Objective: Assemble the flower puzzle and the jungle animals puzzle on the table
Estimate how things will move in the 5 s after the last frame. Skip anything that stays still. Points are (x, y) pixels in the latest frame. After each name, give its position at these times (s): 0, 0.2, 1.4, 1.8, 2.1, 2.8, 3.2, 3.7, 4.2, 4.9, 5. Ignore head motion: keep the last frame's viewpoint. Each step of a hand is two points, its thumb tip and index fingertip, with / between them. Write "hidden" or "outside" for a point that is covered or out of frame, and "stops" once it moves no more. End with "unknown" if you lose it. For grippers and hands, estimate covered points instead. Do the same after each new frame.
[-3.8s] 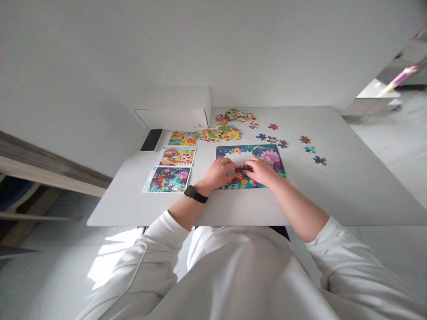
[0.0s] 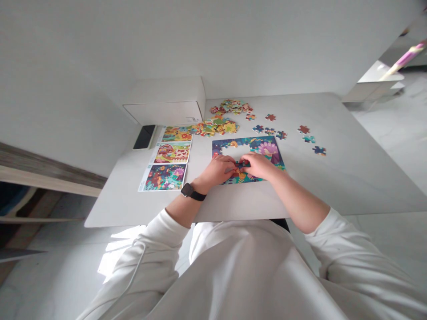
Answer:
orange and red puzzle piece: (250, 116) (250, 116) (250, 116) (250, 116) (250, 116) (250, 116) (250, 116) (250, 116) (249, 118) (249, 122) (245, 135)
left hand: (234, 171)/(237, 172) (234, 171)/(237, 172) (228, 164)/(235, 159) (232, 167)/(237, 167) (231, 167)/(237, 164) (223, 156)/(225, 156) (222, 154)/(222, 158) (221, 153)/(223, 151) (222, 154)/(224, 151) stops
right hand: (242, 169)/(239, 164) (242, 169)/(239, 164) (245, 160)/(238, 158) (247, 157)/(241, 156) (243, 159)/(239, 158) (243, 160)/(238, 159) (255, 137)/(253, 138) (251, 118)/(253, 116) (250, 122)/(251, 118) (249, 118)/(250, 113) (248, 133)/(248, 125)

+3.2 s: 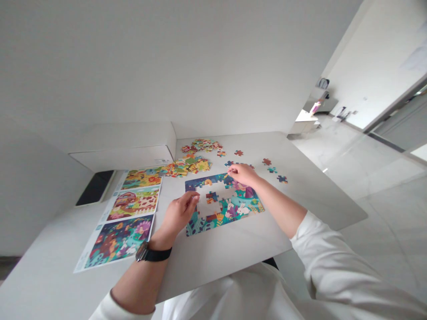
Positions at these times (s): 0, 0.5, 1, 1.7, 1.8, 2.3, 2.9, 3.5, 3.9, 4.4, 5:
orange and red puzzle piece: (221, 153) (221, 153) (221, 155) (220, 164) (219, 178) (212, 198) (212, 198) (211, 201) (214, 203) (215, 208) (216, 207)
left hand: (198, 197)/(198, 200) (196, 197)/(198, 193) (197, 197)/(199, 193) (199, 199)/(201, 192) (200, 199)/(201, 192) (210, 200)/(206, 203) (209, 199)/(208, 202) (208, 207)/(209, 195) (211, 209)/(213, 199) (212, 213)/(214, 204) (213, 213)/(214, 207)
right hand: (229, 174)/(226, 175) (223, 155)/(224, 152) (222, 158)/(223, 154) (221, 160)/(220, 155) (221, 174)/(220, 166) (213, 193)/(214, 191) (214, 191)/(218, 195) (214, 192)/(218, 197) (215, 198)/(218, 198) (218, 204)/(219, 204) (220, 206)/(218, 201)

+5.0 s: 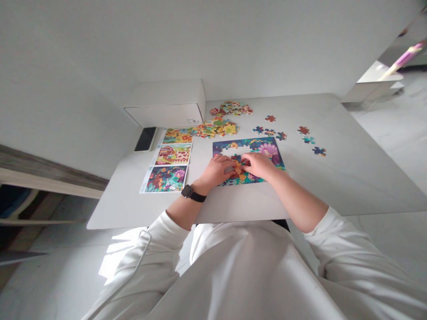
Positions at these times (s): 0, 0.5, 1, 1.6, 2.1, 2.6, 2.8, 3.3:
left hand: (235, 173)/(237, 168) (234, 172)/(237, 170) (233, 172)/(238, 164) (232, 172)/(238, 165) (234, 172)/(240, 166) (237, 176)/(241, 165) (237, 176)/(241, 165) (221, 172)/(222, 156)

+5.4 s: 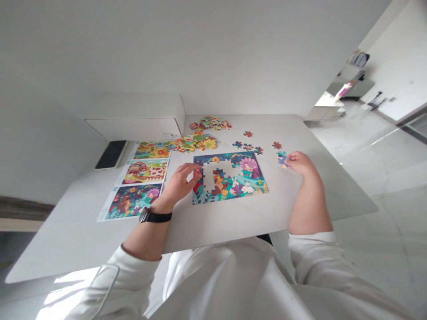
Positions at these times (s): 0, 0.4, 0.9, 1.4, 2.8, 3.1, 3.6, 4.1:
dark blue puzzle piece with orange tip: hidden (242, 144) (217, 161) (215, 164) (217, 169) stops
left hand: (200, 174)/(202, 169) (201, 151)/(201, 149) (219, 165)/(213, 166) (212, 159)/(208, 164) (213, 175)/(217, 170) stops

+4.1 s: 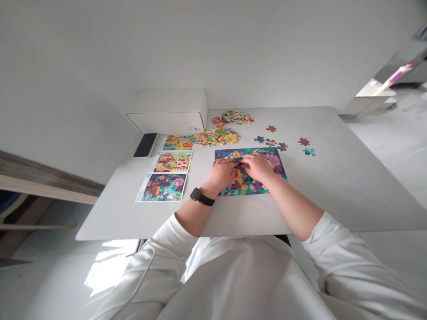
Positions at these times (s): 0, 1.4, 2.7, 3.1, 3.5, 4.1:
blue multicolored puzzle piece: (271, 142) (271, 142) (271, 142) (271, 141) (276, 129) (244, 146)
left hand: (234, 171)/(238, 166) (238, 173)/(241, 159) (229, 159)/(231, 155) (229, 160)/(232, 155) (222, 140)/(221, 133) (244, 148)/(239, 150)
right hand: (243, 165)/(238, 163) (242, 170)/(238, 163) (275, 139)/(274, 134) (271, 145)/(273, 141) (276, 129)/(276, 126) (241, 143)/(242, 140)

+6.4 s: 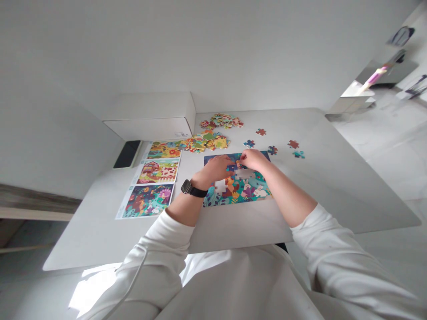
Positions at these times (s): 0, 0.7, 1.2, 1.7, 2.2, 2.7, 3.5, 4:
left hand: (233, 173)/(236, 168) (234, 173)/(236, 166) (233, 174)/(237, 168) (232, 174)/(235, 173) (235, 189)/(237, 165) (232, 192)/(236, 164) (238, 161)/(238, 157) (232, 157)/(229, 151)
right hand: (239, 162)/(240, 163) (238, 164)/(239, 162) (237, 162)/(242, 160) (239, 168)/(242, 162) (239, 164)/(242, 161) (241, 166)/(241, 162) (267, 144)/(266, 142) (299, 157)/(299, 153)

